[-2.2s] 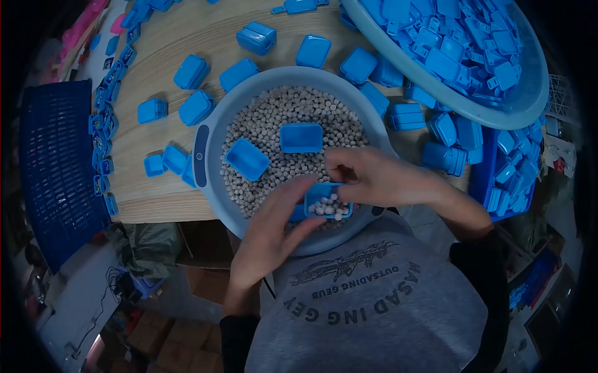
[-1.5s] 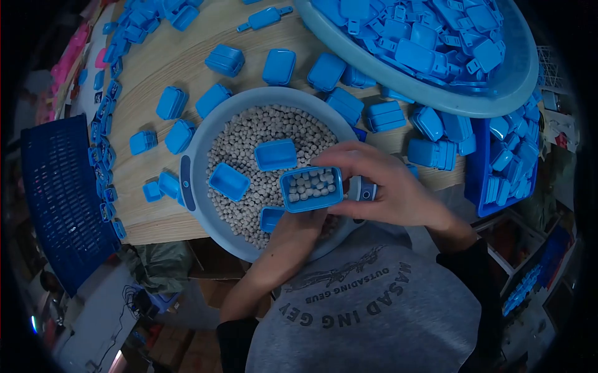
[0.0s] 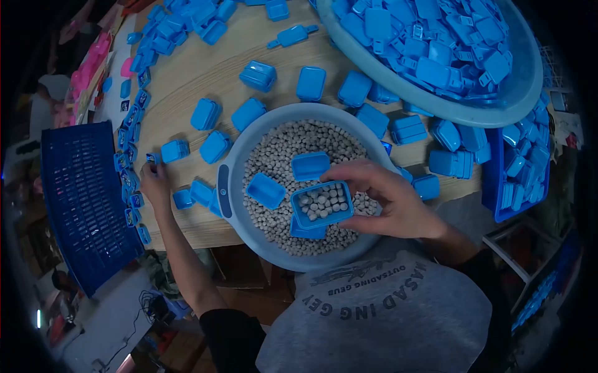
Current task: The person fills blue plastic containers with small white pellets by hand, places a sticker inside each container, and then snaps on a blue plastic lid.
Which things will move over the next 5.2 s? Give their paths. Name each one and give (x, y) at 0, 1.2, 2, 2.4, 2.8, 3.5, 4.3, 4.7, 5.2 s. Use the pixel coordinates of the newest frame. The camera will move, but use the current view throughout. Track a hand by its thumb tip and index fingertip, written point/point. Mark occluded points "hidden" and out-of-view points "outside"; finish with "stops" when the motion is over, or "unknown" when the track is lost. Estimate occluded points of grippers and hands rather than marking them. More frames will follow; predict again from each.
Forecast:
blue plastic container: (322, 204) (399, 164) (379, 184) (372, 196) (358, 196) (347, 219) (319, 185) (337, 199) (346, 207)
blue insert with printed sticker: (152, 159) (395, 164) hidden hidden hidden hidden hidden hidden hidden
blue lid with tabs: hidden hidden (378, 178) (369, 194) (361, 198) (350, 230) (317, 200) (334, 213) (341, 221)
left hand: (161, 166)/(153, 163) (433, 90)/(410, 56) (360, 213)/(376, 180) (351, 226)/(365, 197) (359, 222)/(350, 179) (363, 248)/(335, 184) (344, 207)/(291, 155) (351, 227)/(329, 181) (356, 234)/(340, 191)
right hand: (346, 229)/(326, 179) (404, 193)/(404, 141) (386, 210)/(381, 155) (382, 218)/(375, 164) (376, 217)/(368, 173) (371, 231)/(361, 204) (362, 190)/(360, 162) (369, 223)/(369, 209) (373, 232)/(366, 217)

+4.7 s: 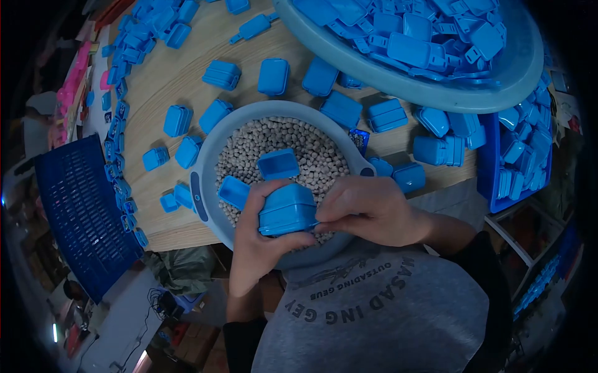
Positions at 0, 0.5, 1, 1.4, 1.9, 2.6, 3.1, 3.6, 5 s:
blue plastic container: (287, 210) (297, 218) (304, 225) (322, 241) (341, 244) (375, 98) stops
blue plastic container: (278, 164) (278, 164) (278, 164) (278, 164) (278, 164) (278, 164) (292, 186) (301, 222) (285, 200)
blue lid with tabs: (288, 223) (297, 230) (304, 237) (323, 255) (341, 259) hidden hidden hidden hidden
left hand: (310, 234)/(285, 187) (316, 241)/(300, 195) (329, 250)/(302, 198) (346, 265)/(314, 211) (355, 271)/(339, 217) (256, 175)/(251, 162) (268, 211)/(255, 197) (286, 251)/(263, 214) (233, 232)/(262, 208)
right hand: (325, 233)/(321, 220) (330, 242)/(318, 229) (328, 239)/(318, 224) (343, 244)/(342, 230) (354, 245)/(334, 222) (401, 133)/(406, 104) (309, 198)/(298, 192) (311, 223)/(302, 208) (299, 224)/(271, 188)

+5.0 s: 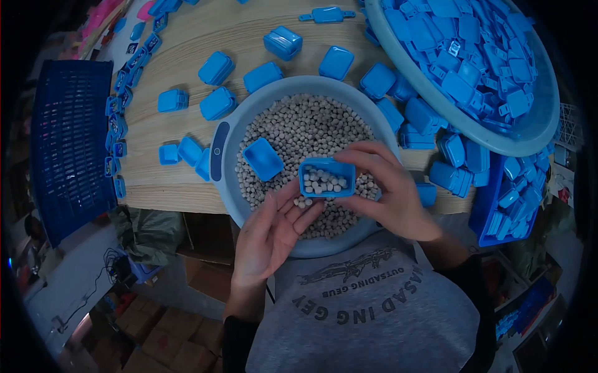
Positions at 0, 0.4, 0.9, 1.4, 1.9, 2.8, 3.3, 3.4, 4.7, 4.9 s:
blue plastic container: (327, 178) (322, 175) (306, 148) (306, 148) (306, 148) (306, 148) (306, 148) (306, 148) (305, 201) (314, 172)
blue plastic container: hidden (303, 210) (298, 191) (312, 204) (308, 209) (305, 219) (313, 205) (312, 204) (313, 212) (314, 213)
left hand: (267, 195)/(303, 179) (298, 226)/(298, 201) (287, 223)/(293, 202) (298, 228)/(305, 210) (247, 200)/(249, 186) (268, 211)/(269, 194) (308, 233)/(288, 182) (312, 232)/(289, 179) (302, 226)/(277, 182) (281, 216)/(253, 170)
right hand: (345, 203)/(338, 156) (341, 201)/(337, 154) (336, 168)/(330, 138) (329, 210)/(317, 186) (332, 212)/(320, 206) (322, 226)/(316, 210) (334, 223)/(317, 178) (339, 218)/(324, 176) (336, 221)/(305, 177) (329, 196)/(312, 145)

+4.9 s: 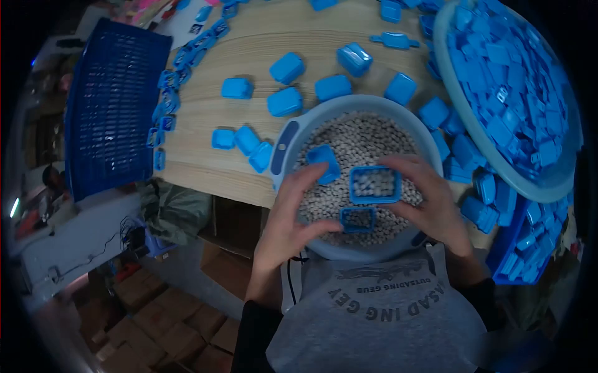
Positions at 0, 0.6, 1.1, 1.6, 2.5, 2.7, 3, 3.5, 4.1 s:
blue plastic container: (375, 185) (375, 176) (374, 206) (383, 199) (410, 186) (433, 180) (422, 199) (421, 221) (409, 217)
blue insert with printed sticker: (168, 123) (175, 122) (380, 204) (385, 198) (426, 190) (454, 184) (443, 200) (446, 209) hidden
blue lid with tabs: hidden hidden hidden hidden (505, 79) (467, 158) (407, 193) (421, 221) (418, 218)
left hand: (339, 219)/(325, 171) (183, 120)/(174, 131) (367, 235)/(383, 205) (379, 226)/(388, 197) (496, 88)/(507, 86) (454, 161)/(468, 149) (404, 220)/(401, 192) (409, 254)/(428, 214) (397, 242)/(414, 215)
right hand: (385, 208)/(383, 161) (383, 201)/(388, 158) (397, 225)/(403, 177) (408, 224)/(424, 174) (425, 215)/(437, 170) (449, 210)/(462, 164) (437, 229)/(457, 180) (428, 247)/(453, 197) (421, 245)/(449, 198)

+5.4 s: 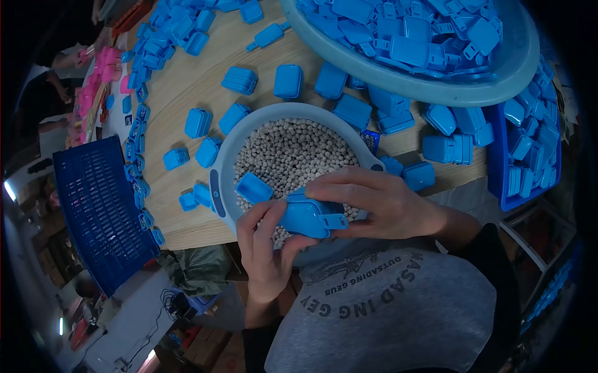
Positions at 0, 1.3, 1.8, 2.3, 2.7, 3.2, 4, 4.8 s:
blue plastic container: (307, 213) (311, 241) (261, 199) (289, 216) (299, 214) (299, 218) (318, 243) (284, 171)
blue lid with tabs: (306, 219) (316, 254) (259, 213) (288, 229) (299, 227) (298, 232) (318, 258) (289, 177)
left hand: (313, 235)/(282, 203) (341, 259)/(306, 230) (276, 209)/(237, 172) (324, 253)/(277, 182) (325, 233)/(304, 187) (319, 239)/(296, 192) (343, 264)/(314, 220) (141, 209)/(132, 221)
right hand: (336, 233)/(311, 193) (330, 238)/(327, 221) (308, 217)/(302, 186) (318, 243)/(316, 229) (321, 231)/(321, 215) (322, 237)/(323, 222) (331, 238)/(324, 219) (318, 237)/(291, 214)

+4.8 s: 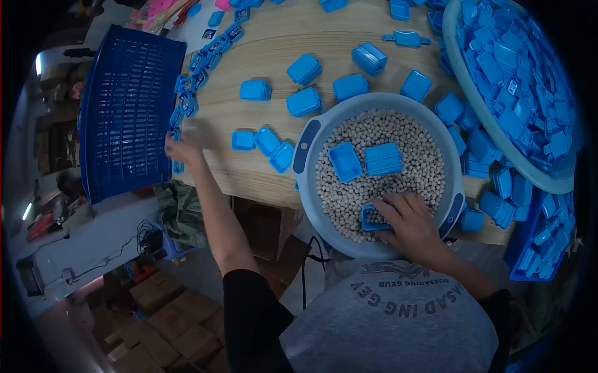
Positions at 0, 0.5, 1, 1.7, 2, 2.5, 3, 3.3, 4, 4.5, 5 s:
blue plastic container: (377, 217) (380, 214) (398, 209) (402, 213) (408, 204) (409, 200) (421, 189) (424, 197) (431, 206) (429, 210) (427, 210)
blue insert with printed sticker: hidden (201, 130) (315, 158) (403, 212) (411, 202) (413, 199) (428, 189) hidden hidden hidden hidden
blue insert with printed sticker: hidden (213, 131) (279, 118) stops
blue lid with tabs: (406, 38) (406, 38) (406, 38) (406, 38) (408, 39) (402, 62) (386, 138) (392, 203) (402, 209) stops
closed blue plastic box: (416, 86) (416, 86) (416, 86) (416, 86) (416, 86) (408, 87) (423, 96) stops
left hand: (181, 125)/(162, 133) (205, 134)/(197, 129) (319, 185)/(301, 149) (389, 234)/(406, 191) (427, 52)/(426, 40) (421, 69)/(406, 52) (434, 166)/(448, 123) (408, 221)/(433, 185) (416, 228)/(436, 186) (427, 230)/(435, 197) (427, 232)/(440, 174)
right hand: (384, 235)/(378, 203) (386, 233)/(380, 201) (398, 233)/(405, 188) (411, 234)/(420, 193) (412, 226)/(425, 185) (413, 227)/(425, 183) (424, 217)/(440, 170) (426, 218)/(446, 174) (438, 229)/(454, 183) (436, 228)/(447, 183) (435, 234)/(445, 184)

